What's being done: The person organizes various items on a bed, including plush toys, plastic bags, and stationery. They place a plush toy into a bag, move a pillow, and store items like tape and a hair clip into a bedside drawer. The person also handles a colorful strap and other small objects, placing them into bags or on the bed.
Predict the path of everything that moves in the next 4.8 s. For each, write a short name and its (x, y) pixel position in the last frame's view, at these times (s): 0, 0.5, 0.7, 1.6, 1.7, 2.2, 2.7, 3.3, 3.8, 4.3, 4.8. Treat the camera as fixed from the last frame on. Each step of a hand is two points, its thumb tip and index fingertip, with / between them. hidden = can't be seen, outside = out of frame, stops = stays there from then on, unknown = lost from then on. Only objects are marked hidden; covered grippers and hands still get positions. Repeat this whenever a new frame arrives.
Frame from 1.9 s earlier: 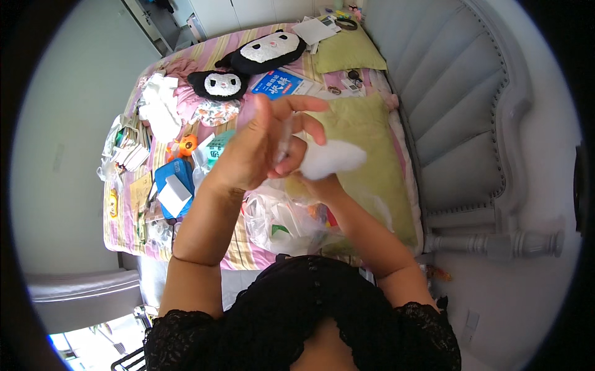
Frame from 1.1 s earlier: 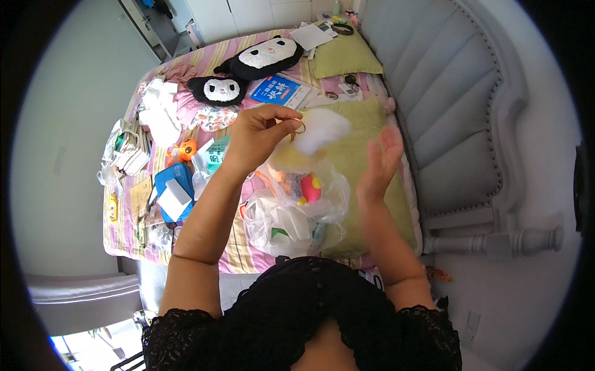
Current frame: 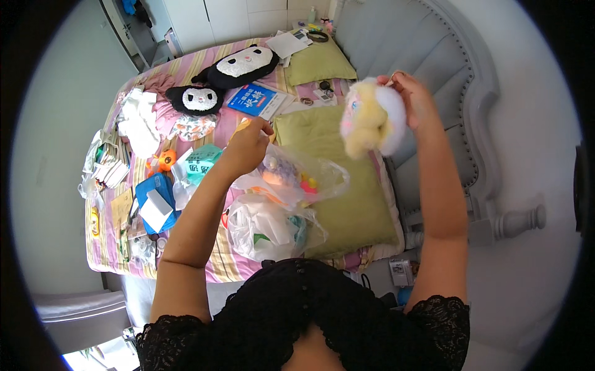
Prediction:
yellow plush bunny doll: (370, 118) (336, 130) (324, 140) (302, 145) (306, 148) (312, 161) (328, 142) (263, 167) (283, 169) (278, 180) (333, 139)
translucent plastic bag of toys with orange print: (290, 178) (284, 186) (285, 191) (314, 200) (314, 200) (301, 197) (297, 181) (302, 166) (320, 164) (308, 166) (285, 167)
left hand: (266, 138)/(266, 130) (288, 134)/(280, 115) (293, 132)/(278, 109) (297, 157)/(291, 121) (303, 165)/(297, 125) (300, 141)/(295, 118) (277, 100)/(282, 98) (231, 76)/(268, 63) (282, 126)/(304, 112) (248, 130)/(272, 110) (229, 135)/(253, 126)
right hand: (398, 71)/(392, 77) (372, 79)/(369, 91) (360, 80)/(357, 92) (357, 99)/(357, 95) (330, 121)/(322, 120) (342, 120)/(337, 118) (341, 121)/(334, 118) (276, 168)/(274, 155) (326, 189)/(327, 188) (275, 197)/(282, 199) (378, 109)/(369, 121)

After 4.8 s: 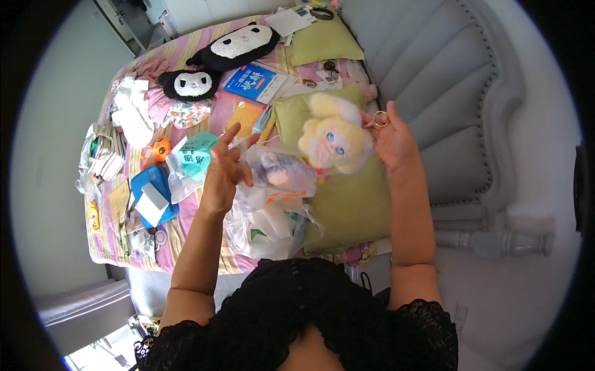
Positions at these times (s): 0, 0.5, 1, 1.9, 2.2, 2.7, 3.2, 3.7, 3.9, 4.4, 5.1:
yellow plush bunny doll: (335, 137) (434, 184) (510, 206) (534, 179) (530, 177) (439, 185) (399, 223) (312, 182) (300, 193) (344, 209) (309, 188)
translucent plastic bag of toys with orange print: (277, 178) (297, 175) (338, 192) (355, 215) (352, 209) (345, 209) (350, 202) (362, 202) (357, 199) (335, 183) (360, 224)
left hand: (208, 147)/(240, 126) (211, 132)/(246, 107) (251, 131)/(284, 106) (280, 157)/(306, 118) (271, 160)/(301, 121) (263, 146)/(294, 110) (274, 141)/(303, 114) (286, 143)/(316, 125) (281, 144)/(310, 126) (269, 146)/(306, 132) (308, 159)/(342, 146)
right hand: (389, 105)/(378, 119) (450, 167)/(443, 173) (540, 187)/(540, 192) (561, 164)/(558, 169) (559, 155)/(555, 157) (480, 174)/(470, 174) (419, 214)/(415, 214) (347, 199)/(340, 206) (333, 196)/(330, 212) (383, 182)/(390, 196) (341, 166)/(320, 157)

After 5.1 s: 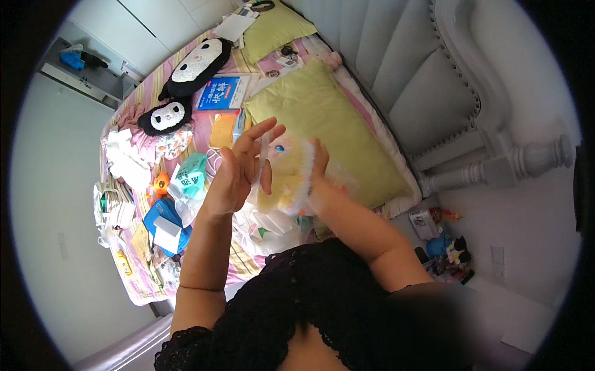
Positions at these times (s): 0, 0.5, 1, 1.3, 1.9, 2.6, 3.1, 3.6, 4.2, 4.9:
yellow plush bunny doll: (286, 172) (237, 175) (236, 177) (232, 162) (220, 176) (221, 201) stops
translucent plastic bag of toys with orange print: (297, 190) (271, 171) (261, 170) (263, 153) (242, 171) (245, 187) (234, 196) stops
green pillow: (330, 134) (330, 134) (330, 134) (330, 134) (330, 134) (330, 134) (315, 138) (267, 146) (347, 140) (350, 120)
left hand: (214, 147)/(272, 121) (234, 175)/(279, 134) (132, 151)/(171, 122) (201, 119)/(215, 114) (182, 161)/(185, 156) (213, 199)/(198, 187) (268, 135)/(267, 138) (268, 136)/(282, 138) (323, 166)/(315, 169) (288, 140)/(288, 149)
right hand: (305, 140)/(282, 139) (253, 173)/(252, 164) (306, 169)/(317, 153) (287, 158)/(288, 153) (269, 177)/(274, 152) (272, 165)/(272, 165) (343, 127)/(359, 121) (269, 166)/(279, 152) (384, 148)/(386, 146) (382, 115)/(391, 97)

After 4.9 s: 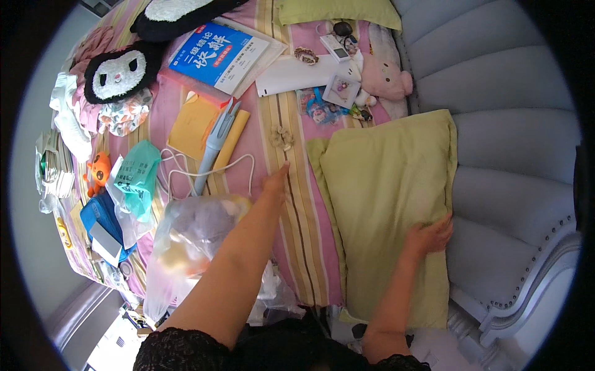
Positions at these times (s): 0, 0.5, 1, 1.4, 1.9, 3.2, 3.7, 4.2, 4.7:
card holders with blue lanyard: (321, 107) (322, 102) (296, 119) (295, 134) (294, 134) (309, 87) stops
small white cat figurine: (365, 98) (365, 98) (365, 98) (365, 98) (365, 98) (365, 98) (365, 98) (364, 100) (371, 130)
right hand: (427, 222)/(452, 215) (300, 111)/(327, 91) (287, 135)/(282, 119) (307, 164)/(313, 150) (295, 147)/(322, 132) (343, 113)/(357, 107) (358, 124)/(365, 120) (357, 111)/(372, 96) (362, 149)/(372, 113)

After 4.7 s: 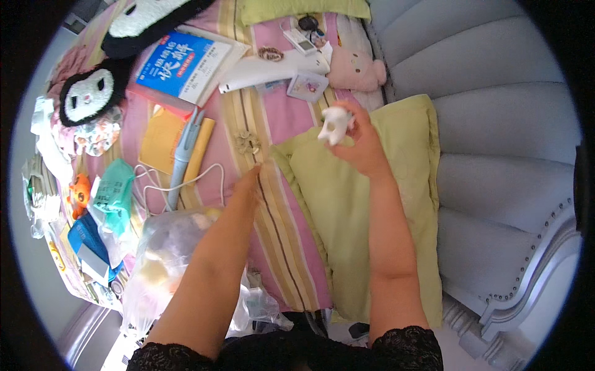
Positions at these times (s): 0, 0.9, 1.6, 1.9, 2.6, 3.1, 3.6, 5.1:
yellow plush bunny doll: (156, 271) (156, 271) (156, 271) (156, 271) (156, 271) (155, 273) (133, 294) (152, 360)
translucent plastic bag of toys with orange print: (172, 255) (172, 255) (172, 255) (172, 255) (177, 260) (185, 261) (177, 293) (173, 350)
green pillow: (364, 209) (364, 209) (364, 209) (364, 209) (364, 209) (364, 209) (367, 213) (383, 199)
small white cat figurine: (335, 124) (246, 166) (245, 169) (257, 211) (154, 301) (144, 337) (146, 354) hidden
small green and black figurine: (328, 119) (328, 119) (288, 173) (292, 249) (185, 301) (163, 323) (163, 360) outside
left hand: (258, 167)/(260, 175) (234, 154)/(245, 155) (241, 155)/(249, 159) (248, 184)/(263, 183) (125, 315)/(126, 304) (134, 324)/(128, 301) (98, 362)/(90, 322) unknown
right hand: (329, 146)/(335, 105) (344, 121)/(353, 109) (306, 143)/(292, 153) (274, 232)/(282, 212) (160, 282)/(169, 281) (189, 276)/(196, 258) (412, 222)/(441, 212) outside/(217, 369)

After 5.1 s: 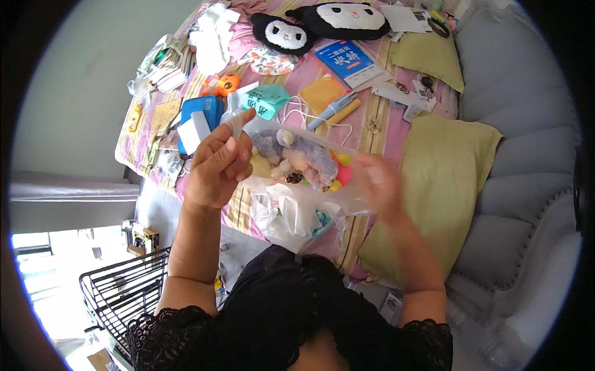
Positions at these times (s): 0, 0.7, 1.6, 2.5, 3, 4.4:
yellow plush bunny doll: (260, 167) hidden hidden (400, 129) (410, 147) (385, 161)
translucent plastic bag of toys with orange print: (297, 165) (251, 210) (250, 201) (263, 166) (215, 177) (197, 187)
left hand: (230, 138)/(251, 115) (149, 230)/(183, 176) (148, 196)/(183, 151) (164, 133)/(191, 106) (119, 181)/(130, 154) (147, 187)/(163, 175)
right hand: (354, 171)/(355, 162) (209, 223)/(213, 218) (211, 185)/(220, 180) (418, 170)/(417, 168) (414, 164)/(413, 166) (276, 187)/(287, 178)

